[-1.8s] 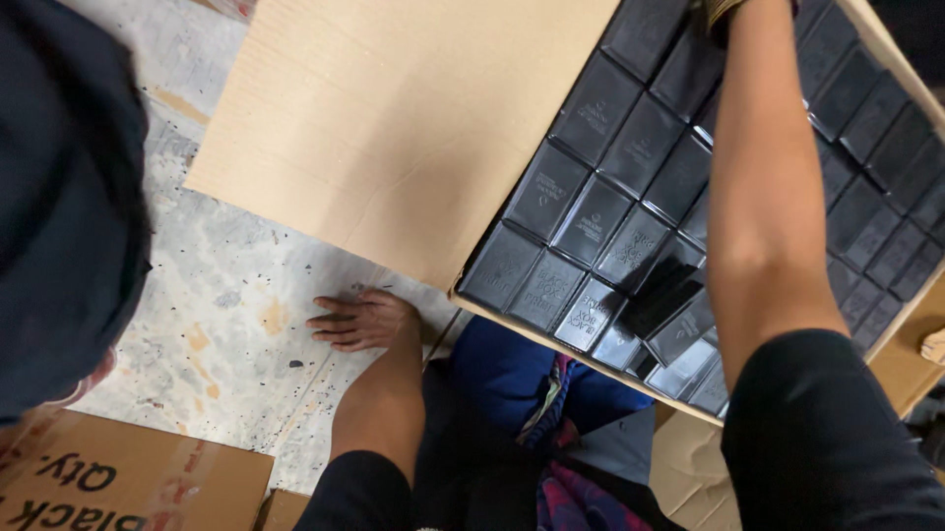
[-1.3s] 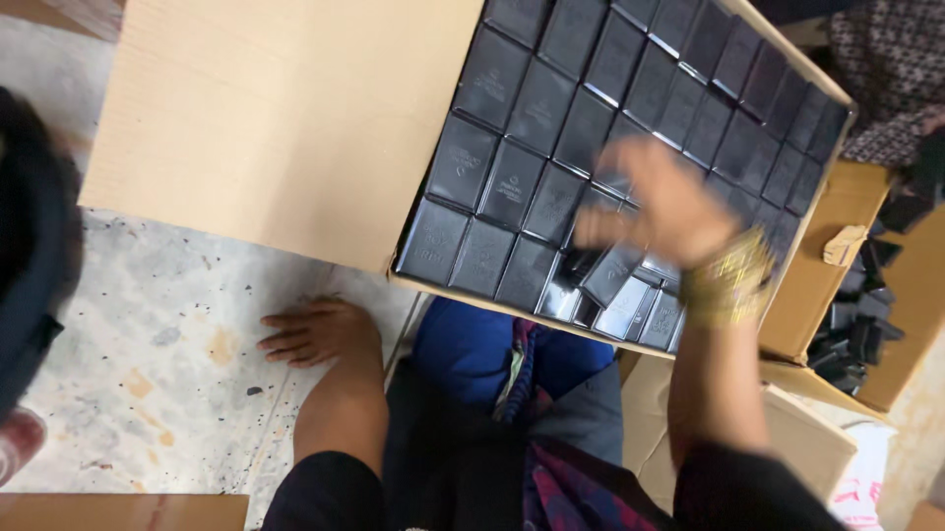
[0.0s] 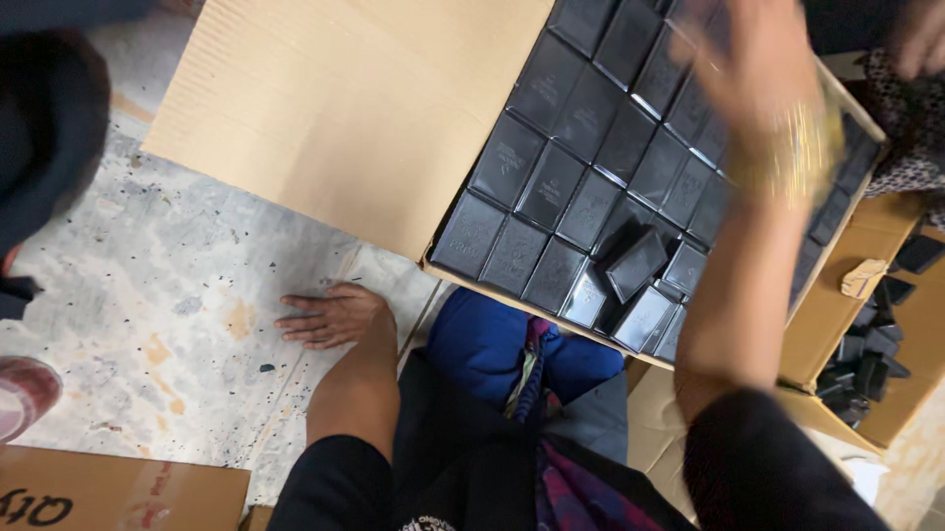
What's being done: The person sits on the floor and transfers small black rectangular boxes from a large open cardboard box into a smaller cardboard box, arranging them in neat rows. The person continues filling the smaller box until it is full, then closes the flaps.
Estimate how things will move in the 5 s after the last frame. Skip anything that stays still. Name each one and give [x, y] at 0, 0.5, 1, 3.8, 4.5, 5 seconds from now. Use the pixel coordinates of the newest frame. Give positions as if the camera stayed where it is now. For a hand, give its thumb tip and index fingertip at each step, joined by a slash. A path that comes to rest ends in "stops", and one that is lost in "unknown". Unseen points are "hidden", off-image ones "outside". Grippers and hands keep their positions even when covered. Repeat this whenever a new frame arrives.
yellow-brown carton of loose black boxes: [868, 324] [868, 324] [868, 324] [868, 324] [868, 324] [916, 433]
beige carton of loose black boxes: [797, 435] [797, 435] [797, 435] outside outside outside
small black rectangular box: [636, 263] [642, 125] hidden hidden hidden hidden

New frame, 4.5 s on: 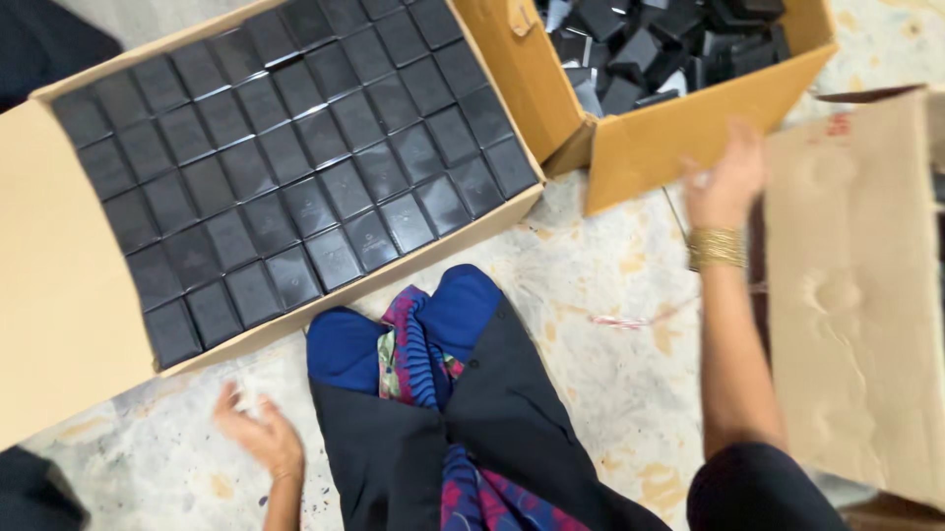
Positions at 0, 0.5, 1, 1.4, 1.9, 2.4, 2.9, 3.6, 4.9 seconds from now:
cardboard carton packed with rows of black boxes: [295, 184] [295, 184] [328, 178] [327, 167] [351, 198] [370, 196] [375, 188] [386, 182] [365, 171]
yellow-brown carton of loose black boxes: [664, 74] [659, 50] [650, 19] outside stops
left hand: [265, 400]/[226, 386] [227, 411]/[234, 401] [120, 350]/[154, 330] [133, 337]/[159, 342] [278, 419]/[270, 421] [292, 431]/[219, 383] [364, 273]/[344, 237] [363, 267]/[343, 232] [98, 165]/[23, 159]
right hand: [691, 167]/[730, 131] [592, 113]/[607, 112] unknown

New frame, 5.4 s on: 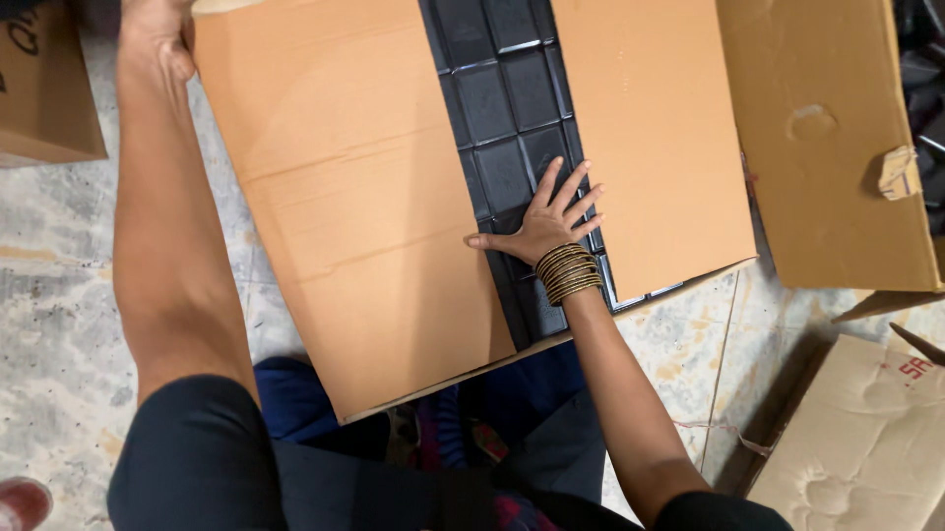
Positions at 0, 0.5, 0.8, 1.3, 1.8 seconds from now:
cardboard carton packed with rows of black boxes: [487, 177] [498, 189] [498, 208] [510, 224] [506, 233]
right hand: [470, 247]/[562, 159] [483, 268]/[564, 167] [506, 297]/[571, 186] [496, 280]/[564, 178] [555, 323]/[597, 317]

